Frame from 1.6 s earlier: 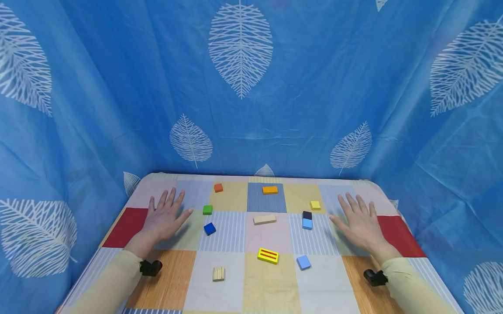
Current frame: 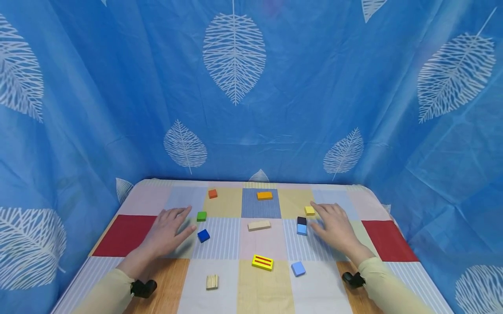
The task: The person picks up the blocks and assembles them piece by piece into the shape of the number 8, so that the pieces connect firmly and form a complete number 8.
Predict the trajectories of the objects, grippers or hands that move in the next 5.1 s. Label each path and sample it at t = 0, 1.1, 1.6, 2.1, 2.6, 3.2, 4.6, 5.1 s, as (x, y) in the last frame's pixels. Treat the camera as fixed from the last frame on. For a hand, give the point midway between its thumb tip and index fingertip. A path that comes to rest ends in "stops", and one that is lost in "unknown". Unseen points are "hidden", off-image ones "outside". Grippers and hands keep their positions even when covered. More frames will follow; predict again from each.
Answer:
dark blue square block: (204, 235) (204, 235) (204, 235) (204, 235) (204, 235) (203, 234) (209, 231) (222, 224)
left hand: (193, 220) (200, 235) (200, 235) (198, 235) (198, 236) (200, 237) (207, 233) (221, 226)
right hand: (313, 214) (284, 220) (274, 224) (271, 224) stops

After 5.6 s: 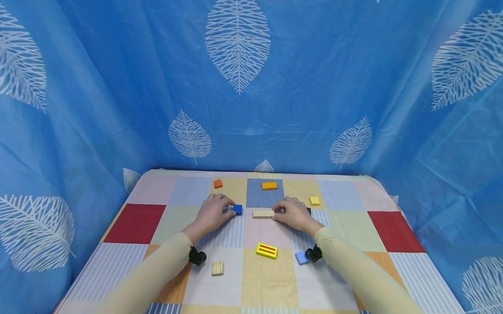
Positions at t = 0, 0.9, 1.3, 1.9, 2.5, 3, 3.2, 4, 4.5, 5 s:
dark blue square block: (237, 209) (248, 207) stops
left hand: (236, 210) (247, 207) stops

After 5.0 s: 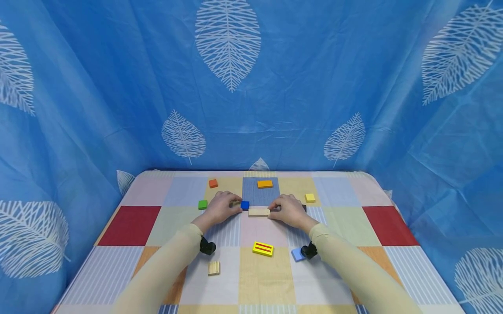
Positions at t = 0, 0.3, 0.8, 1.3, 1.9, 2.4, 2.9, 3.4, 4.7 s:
left hand: (243, 206) (244, 206) (244, 207) (244, 207) (244, 207) (237, 200) (205, 197) (199, 203) (200, 206)

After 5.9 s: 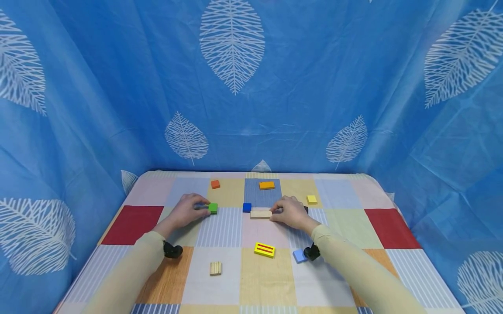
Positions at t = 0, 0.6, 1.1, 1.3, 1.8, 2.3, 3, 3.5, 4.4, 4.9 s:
green square block: (213, 208) (221, 212) (230, 217) (233, 219) (241, 222) (244, 222) stops
left hand: (210, 209) (219, 213) (228, 219) (232, 220) (240, 224) (242, 223) (244, 224) unknown

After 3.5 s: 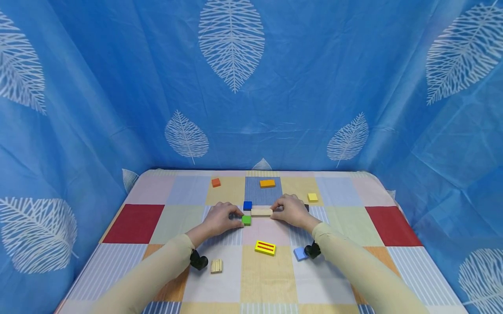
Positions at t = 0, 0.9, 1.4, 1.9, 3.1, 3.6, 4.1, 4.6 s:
right hand: (272, 214) (272, 214) (273, 215) (272, 214) (287, 196) (312, 189) (321, 196) (318, 197)

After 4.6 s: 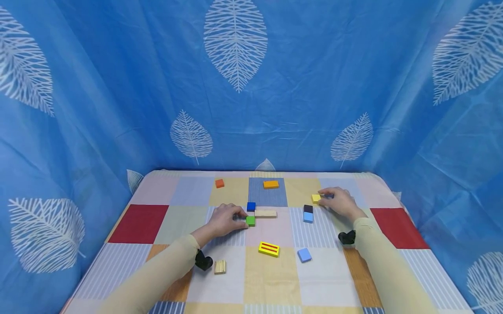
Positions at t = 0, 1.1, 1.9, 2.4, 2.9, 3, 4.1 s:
yellow square block: (316, 199) (316, 198) (315, 198) (310, 194) (293, 197) (289, 199) (280, 205)
right hand: (321, 198) (322, 199) (322, 200) (316, 195) (297, 198) (294, 199) (285, 206)

